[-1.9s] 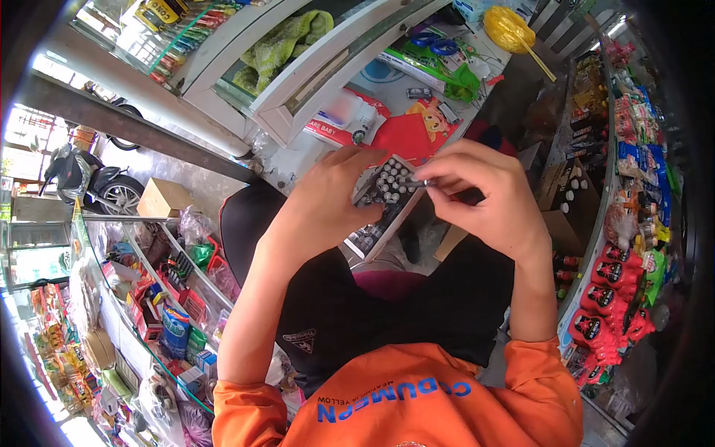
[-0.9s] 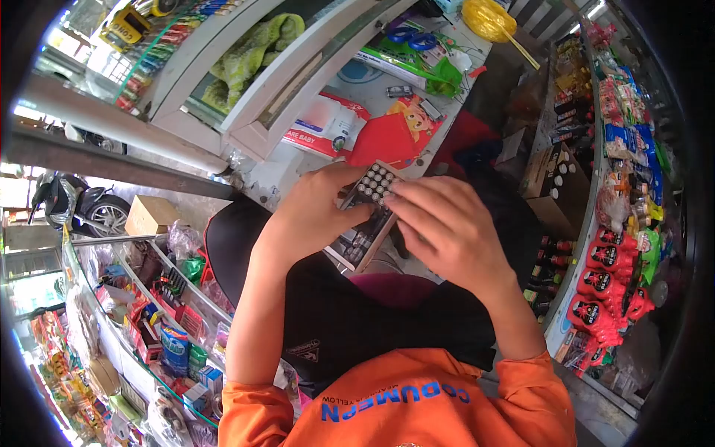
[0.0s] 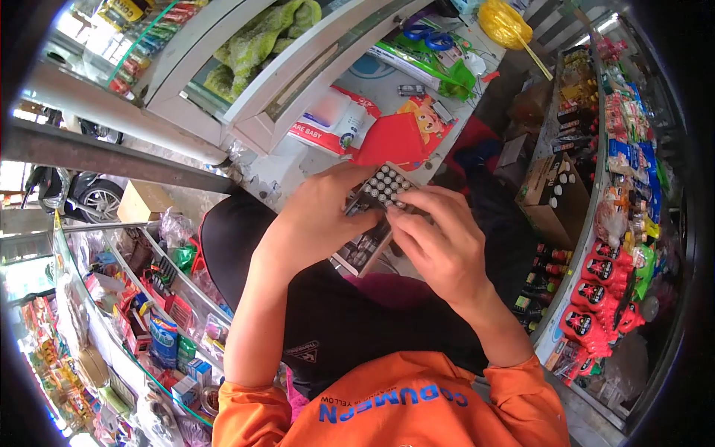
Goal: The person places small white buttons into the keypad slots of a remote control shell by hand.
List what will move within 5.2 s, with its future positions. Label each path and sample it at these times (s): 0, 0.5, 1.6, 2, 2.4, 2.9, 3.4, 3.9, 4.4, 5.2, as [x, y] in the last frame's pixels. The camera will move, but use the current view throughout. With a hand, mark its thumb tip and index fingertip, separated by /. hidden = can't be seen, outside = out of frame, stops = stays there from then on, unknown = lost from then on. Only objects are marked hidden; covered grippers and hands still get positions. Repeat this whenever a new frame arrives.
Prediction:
wrapped silver and black battery pack: hidden hidden [365, 215] [370, 206] [390, 152] [389, 156] [388, 159] [391, 167] [433, 178] [403, 208]
wrapped battery pair: hidden hidden hidden hidden hidden hidden hidden hidden [349, 199] [370, 156]
left hand: [372, 213]/[377, 167] [376, 218]/[375, 166] [375, 229]/[369, 222] [343, 222]/[335, 213] [368, 166]/[368, 151] [369, 168]/[372, 156] [367, 170]/[370, 160] [370, 176]/[369, 164] [359, 211]/[353, 191] [348, 178]/[330, 155]
right hand: [397, 227]/[397, 209] [402, 217]/[403, 205] [417, 209]/[427, 199] [414, 214]/[424, 203] [401, 220]/[408, 216] [381, 221]/[384, 197] [389, 215]/[396, 172] [397, 209]/[402, 142] [427, 196]/[431, 157] [409, 215]/[414, 192]

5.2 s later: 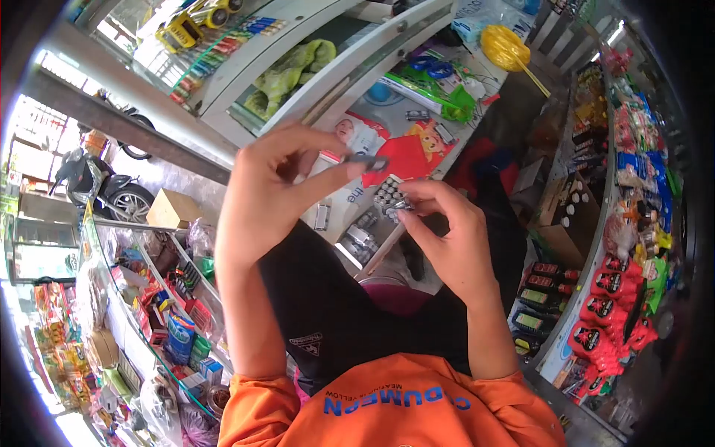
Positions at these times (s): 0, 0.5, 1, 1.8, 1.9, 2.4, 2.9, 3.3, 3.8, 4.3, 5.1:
wrapped silver and black battery pack: [398, 208] [375, 204] [373, 206] [372, 214] [368, 212] hidden hidden hidden hidden hidden hidden
wrapped battery pair: [368, 163] [370, 150] [363, 157] [364, 158] [364, 158] [364, 157] [364, 158] [368, 159] [366, 159] [366, 159] [381, 200]
left hand: [350, 179]/[338, 162] [357, 155]/[352, 140] [355, 156]/[353, 141] [355, 155]/[353, 142] [355, 155]/[353, 142] [354, 156]/[352, 142] [356, 157]/[354, 143] [357, 157]/[354, 144] [356, 157]/[354, 144] [355, 158]/[352, 143] [362, 166]/[367, 152]
right hand: [402, 214]/[407, 195] [382, 214]/[378, 199] [379, 214]/[378, 194] [381, 216]/[379, 209] [381, 214]/[377, 209] [378, 219]/[371, 209] [376, 223]/[371, 215] [385, 220]/[375, 208] [378, 210]/[373, 194] [377, 215]/[372, 192] [389, 207]/[385, 185]

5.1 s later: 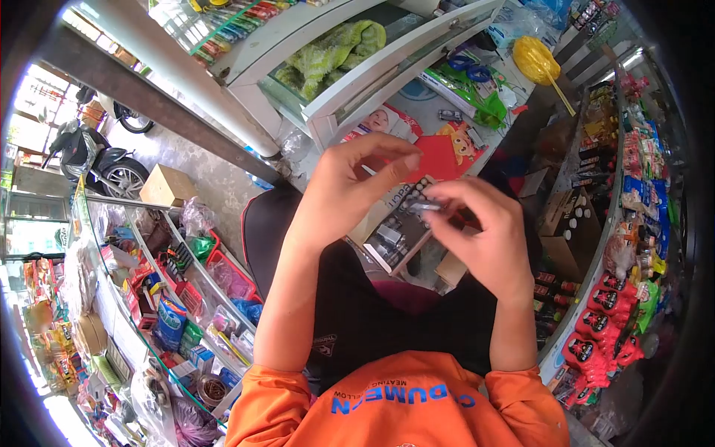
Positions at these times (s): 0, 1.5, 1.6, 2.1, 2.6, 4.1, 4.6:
wrapped battery pair: hidden [395, 232] [393, 231] [419, 196] [424, 211] hidden hidden
left hand: [409, 166]/[412, 150] [396, 246]/[401, 223] [397, 250]/[398, 226] [411, 220]/[402, 198] [397, 215]/[402, 161] [400, 219]/[396, 186] [400, 223]/[379, 202]
right hand: [432, 213]/[433, 189] [417, 224]/[423, 168] [419, 225]/[421, 168] [410, 221]/[417, 177] [429, 216]/[427, 192] [475, 225]/[474, 213] [467, 229]/[465, 217]

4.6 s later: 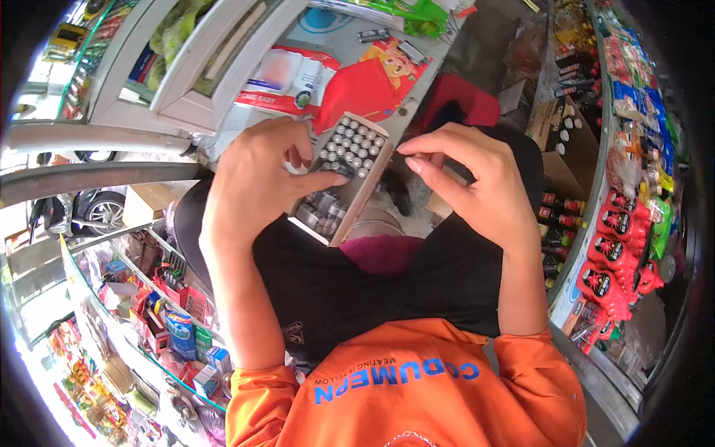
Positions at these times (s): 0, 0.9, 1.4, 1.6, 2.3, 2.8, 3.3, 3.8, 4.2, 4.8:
wrapped battery pair: hidden hidden hidden hidden [307, 206] [345, 165] [330, 169] hidden hidden hidden
left hand: [333, 179]/[296, 163] [315, 170]/[311, 135] [309, 169]/[317, 144] [310, 172]/[320, 145] [303, 154]/[312, 124] [312, 173]/[319, 123] [316, 162]/[319, 124] [322, 161]/[317, 128] [319, 161]/[318, 126] [323, 155]/[317, 126]
right hand: [416, 167]/[409, 152] [349, 179]/[349, 156] [347, 173]/[356, 155] [342, 175]/[349, 152] [320, 216]/[321, 197] [347, 175]/[370, 160] [344, 184]/[352, 171] [362, 188]/[358, 175] [353, 185]/[343, 169] [356, 201]/[347, 186]

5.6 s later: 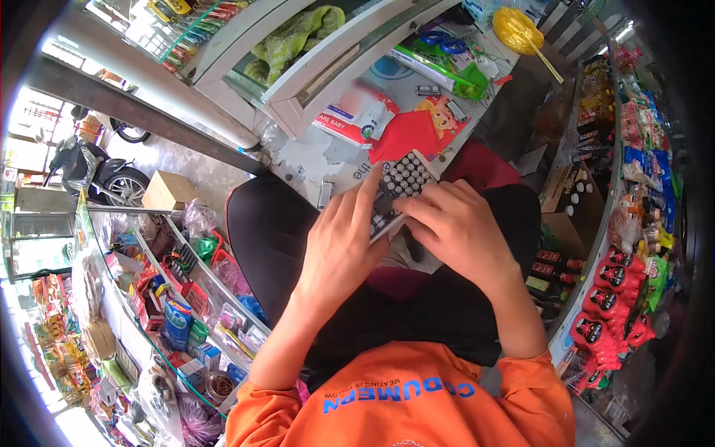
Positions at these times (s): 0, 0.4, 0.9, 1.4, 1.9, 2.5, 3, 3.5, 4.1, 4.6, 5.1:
open cardboard battery box: [393, 196] [384, 189] [385, 187] [386, 186] [383, 182] [381, 182] [381, 181] [384, 184] [381, 183] [379, 183] hidden
wrapped battery pair: hidden hidden hidden hidden hidden [381, 195] [403, 169] [385, 176] hidden hidden hidden
wrapped battery pair: hidden hidden hidden hidden hidden hidden hidden hidden [368, 192] [383, 187] [407, 170]
left hand: [386, 236]/[374, 162] [373, 225]/[353, 156] [355, 225]/[351, 156] [354, 222]/[351, 163] stops
right hand: [414, 227]/[402, 207] [411, 220]/[392, 192] [408, 210]/[394, 179] [395, 199]/[393, 184] [408, 201]/[396, 184] [384, 204]/[385, 188] [416, 174]/[422, 162] [391, 186]/[399, 180] [370, 201]/[369, 179] [381, 196]/[382, 178] [410, 172]/[417, 153]

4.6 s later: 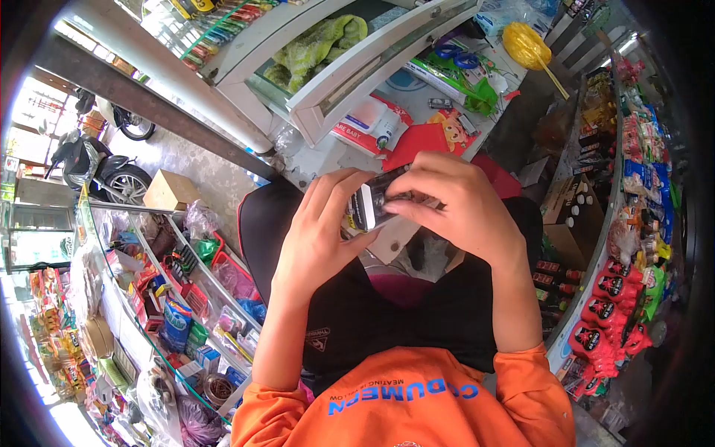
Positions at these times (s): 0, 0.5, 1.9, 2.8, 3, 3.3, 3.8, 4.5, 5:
wrapped battery pair: [400, 198] [423, 182] [444, 190] [433, 183] [472, 171] [478, 171] [416, 184] [386, 178] [384, 179]
wrapped battery pair: hidden hidden [398, 176] [392, 180] [421, 164] [421, 157] [358, 179] [352, 171] [351, 170]
right hand: [398, 207]/[400, 189] [426, 185]/[434, 167] [415, 188]/[411, 166] [401, 183]/[414, 172] [435, 160]/[442, 154] [435, 156]/[442, 149] [369, 184]/[364, 164] [407, 201]/[396, 193] [408, 187]/[400, 185]

